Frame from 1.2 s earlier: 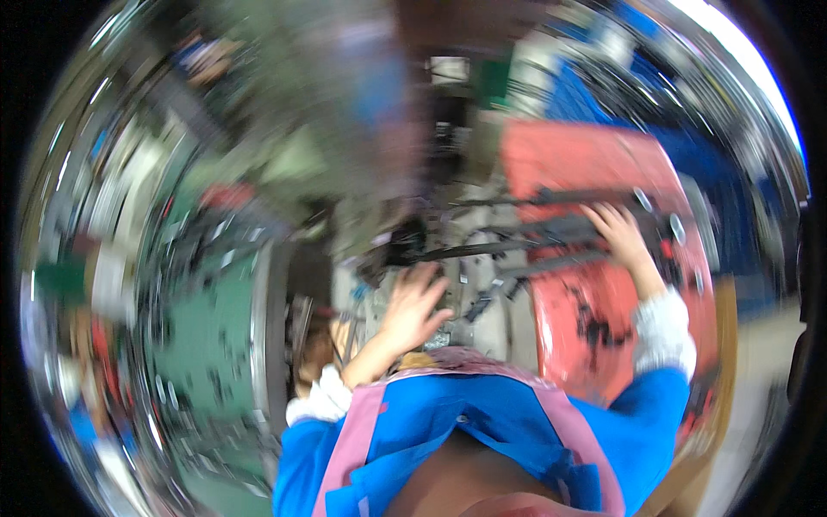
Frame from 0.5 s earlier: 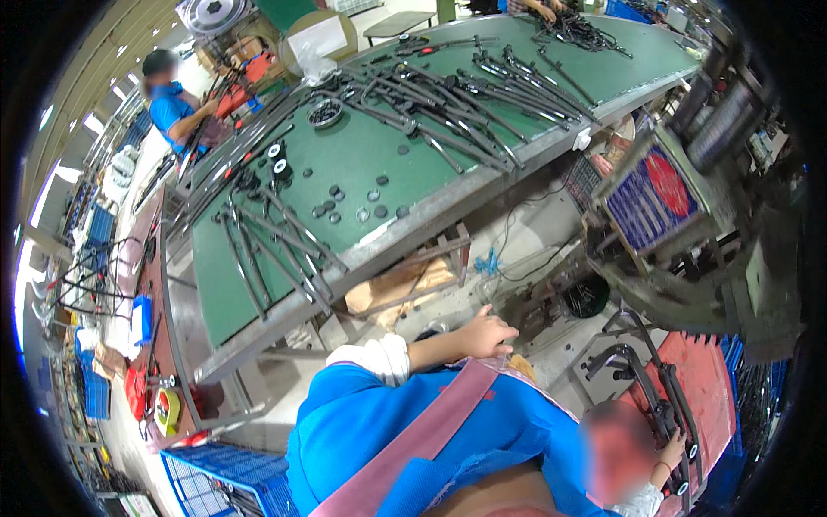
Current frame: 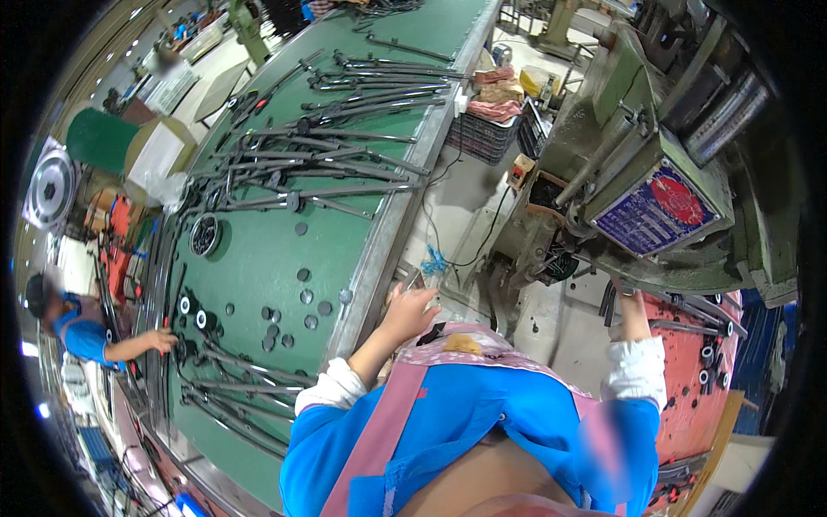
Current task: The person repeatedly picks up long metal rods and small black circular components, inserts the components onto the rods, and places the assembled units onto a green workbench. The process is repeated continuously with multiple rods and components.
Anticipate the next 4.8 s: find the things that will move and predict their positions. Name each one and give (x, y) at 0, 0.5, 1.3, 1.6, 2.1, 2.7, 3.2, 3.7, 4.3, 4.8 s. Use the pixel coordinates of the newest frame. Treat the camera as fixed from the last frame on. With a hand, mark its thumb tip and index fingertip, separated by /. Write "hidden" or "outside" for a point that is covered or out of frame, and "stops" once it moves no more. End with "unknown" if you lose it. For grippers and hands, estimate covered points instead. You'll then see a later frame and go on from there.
long dark metal rod with bent end and black knob: (317, 196) (317, 196) (317, 196) (317, 196) (327, 225) (349, 268) (351, 264) (378, 278) (372, 259) (373, 325)
left hand: (438, 311)/(436, 292) (405, 331)/(401, 318) (400, 251)/(400, 238) (369, 201)/(368, 183) (363, 234)/(393, 223) (384, 279)/(394, 256) (394, 284)/(403, 270) (408, 298)/(413, 286) (425, 270)/(412, 258) (416, 336)/(416, 326)
right hand: (610, 246)/(617, 241) (567, 203)/(572, 203) (596, 237)/(600, 232) (595, 275)/(601, 264) (583, 269)/(581, 267) (562, 253)/(555, 257) (548, 259)/(548, 263) (540, 265)/(543, 257) (698, 355)/(706, 355) (695, 333)/(704, 335)

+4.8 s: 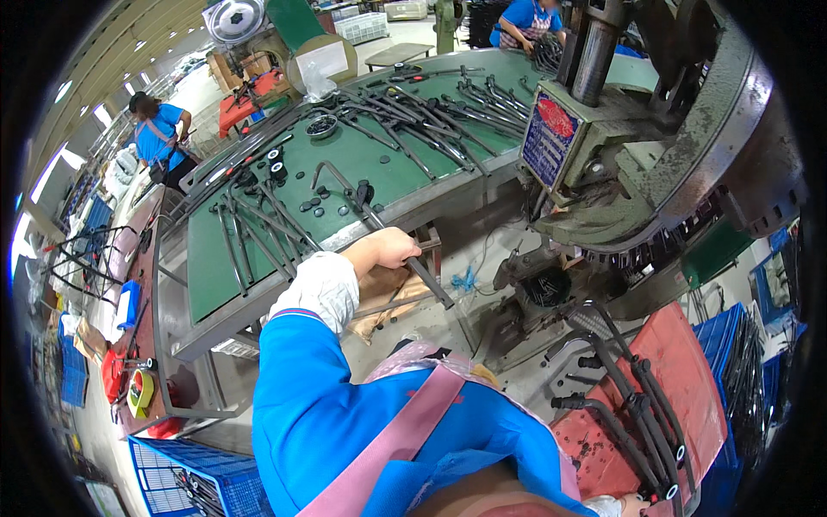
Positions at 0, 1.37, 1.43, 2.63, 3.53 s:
long dark metal rod with bent end and black knob: (380, 229) (411, 194) (408, 191) (444, 183) (440, 178)
black plastic hinge joint with white ring: hidden (496, 325) (495, 315) (532, 292) (554, 325)
left hand: (401, 260)/(407, 255) (438, 227)/(452, 219) (438, 222)/(455, 212) (476, 221)/(492, 214) (465, 220)/(481, 210)
right hand: (636, 479)/(642, 489) (504, 329)/(513, 321) (502, 302)/(511, 298) (545, 287)/(557, 279) (556, 335)/(568, 312)

